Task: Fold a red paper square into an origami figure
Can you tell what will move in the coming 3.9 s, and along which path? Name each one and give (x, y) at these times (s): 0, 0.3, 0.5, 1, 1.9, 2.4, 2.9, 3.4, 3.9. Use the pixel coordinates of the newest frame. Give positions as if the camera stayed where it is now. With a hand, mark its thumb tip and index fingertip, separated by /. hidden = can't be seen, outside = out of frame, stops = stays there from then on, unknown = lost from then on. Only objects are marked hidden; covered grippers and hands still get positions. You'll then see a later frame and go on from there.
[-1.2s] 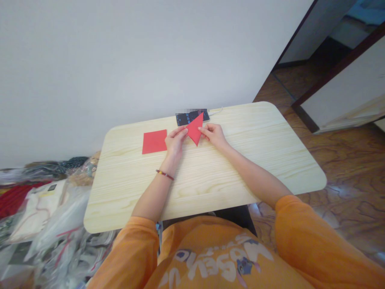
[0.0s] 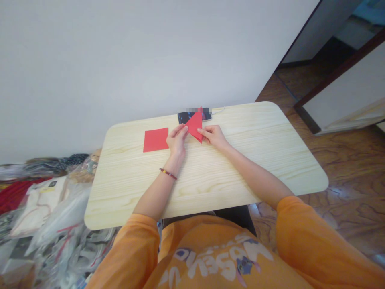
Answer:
folded red origami paper: (195, 126) (193, 124) (192, 123) (189, 121) (185, 120) (187, 121) (190, 135) (194, 138) (191, 135)
left hand: (188, 127)/(183, 125) (187, 126)/(181, 125) (185, 125)/(180, 125) (182, 125)/(176, 125) (178, 126)/(173, 125) (182, 126)/(174, 123) (189, 125)/(180, 120) (199, 131)/(193, 127) (192, 128)/(186, 124)
right hand: (196, 128)/(202, 138) (195, 130)/(198, 138) (194, 130)/(199, 140) (193, 131)/(199, 139) (194, 132)/(199, 137) (201, 125)/(203, 130) (205, 130)/(208, 133) (198, 132)/(200, 133) (201, 130)/(204, 131)

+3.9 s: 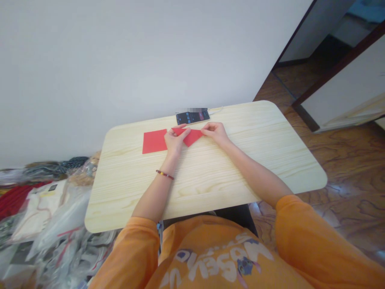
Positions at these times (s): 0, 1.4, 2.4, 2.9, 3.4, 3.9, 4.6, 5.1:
folded red origami paper: (190, 136) (199, 133) (202, 134) (202, 134) (189, 128) (195, 129) stops
left hand: (191, 129)/(185, 125) (188, 134)/(189, 134) (198, 142)/(194, 131) (193, 139)/(197, 130) (188, 132)/(188, 127) (195, 133)/(193, 128) (191, 131)/(189, 127) (195, 132)/(194, 127)
right hand: (200, 131)/(203, 132) (203, 124)/(204, 125) (205, 125)/(205, 126) (201, 125)/(202, 127) (201, 136)/(194, 124) (198, 136)/(195, 132) (197, 135)/(198, 133) (200, 128)/(203, 126)

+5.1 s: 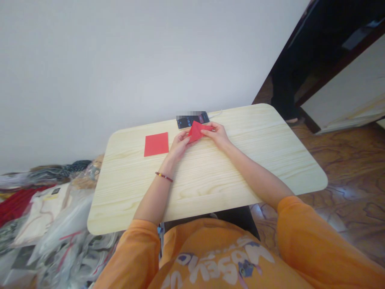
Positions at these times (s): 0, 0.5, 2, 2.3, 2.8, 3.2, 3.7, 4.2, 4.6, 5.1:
left hand: (195, 135)/(195, 130) (197, 135)/(192, 130) (193, 131)/(191, 132) (193, 131)/(191, 132) (195, 131)/(192, 132) (195, 132)/(192, 132) (187, 129)/(185, 131) (186, 129)/(184, 131) (193, 131)/(190, 132) (192, 131)/(190, 132)

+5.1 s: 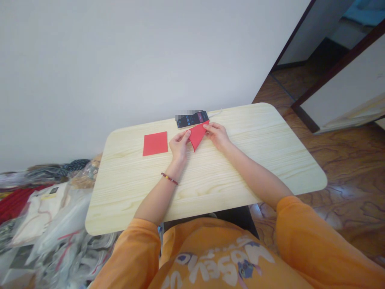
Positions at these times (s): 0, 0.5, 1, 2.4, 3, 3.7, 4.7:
right hand: (203, 126)/(207, 128) (206, 123)/(211, 124) (210, 121)/(213, 123) (203, 121)/(203, 129) (203, 123)/(204, 132) (199, 125)/(201, 134) (193, 132)/(195, 140)

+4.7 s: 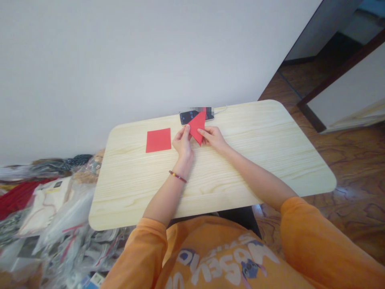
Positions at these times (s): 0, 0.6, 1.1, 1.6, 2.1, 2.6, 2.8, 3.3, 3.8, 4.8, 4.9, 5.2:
folded red origami paper: (198, 126) (195, 125) (193, 123) (190, 122) (186, 121) (184, 122) (184, 122) (197, 128) (198, 124) (194, 128) stops
left hand: (189, 124)/(187, 127) (186, 124)/(185, 126) (184, 123)/(185, 127) (181, 124)/(182, 127) (179, 124)/(181, 124) (175, 127)/(176, 126) (176, 126)/(178, 126) (189, 124)/(187, 125) (203, 130)/(195, 126) (197, 137)/(193, 130) (199, 137)/(194, 128) (201, 137)/(194, 127)
right hand: (197, 129)/(198, 138) (194, 134)/(197, 141) (194, 134)/(197, 141) (192, 134)/(198, 143) (191, 134)/(199, 143) (192, 137)/(198, 144) (195, 136)/(201, 143) (200, 129)/(205, 131) (200, 128)/(205, 131) (204, 123)/(202, 126) (198, 132)/(200, 133) (198, 132)/(200, 133)

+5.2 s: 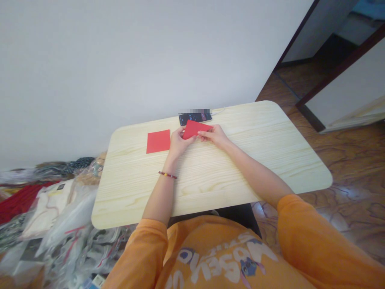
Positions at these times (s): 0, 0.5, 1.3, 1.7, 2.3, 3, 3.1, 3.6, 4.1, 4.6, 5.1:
folded red origami paper: (195, 128) (203, 118) (197, 125) (194, 132) (198, 131) (193, 131) (193, 130) (195, 127) stops
left hand: (199, 137)/(193, 128) (187, 133)/(183, 128) (189, 128)/(190, 129) (188, 132)/(186, 126) (197, 133)/(185, 120) (187, 131)/(185, 129) (186, 131)/(187, 128) (192, 137)/(192, 129) (193, 134)/(193, 132) (193, 138)/(197, 135) (191, 137)/(195, 129)
right hand: (197, 133)/(199, 134) (206, 122)/(209, 124) (203, 125)/(202, 125) (202, 130)/(200, 126) (200, 128)/(199, 130) (204, 130)/(199, 131) (203, 132)/(199, 132) (201, 131)/(199, 128) (201, 130)/(200, 129) (203, 134)/(201, 132) (204, 135)/(199, 133)

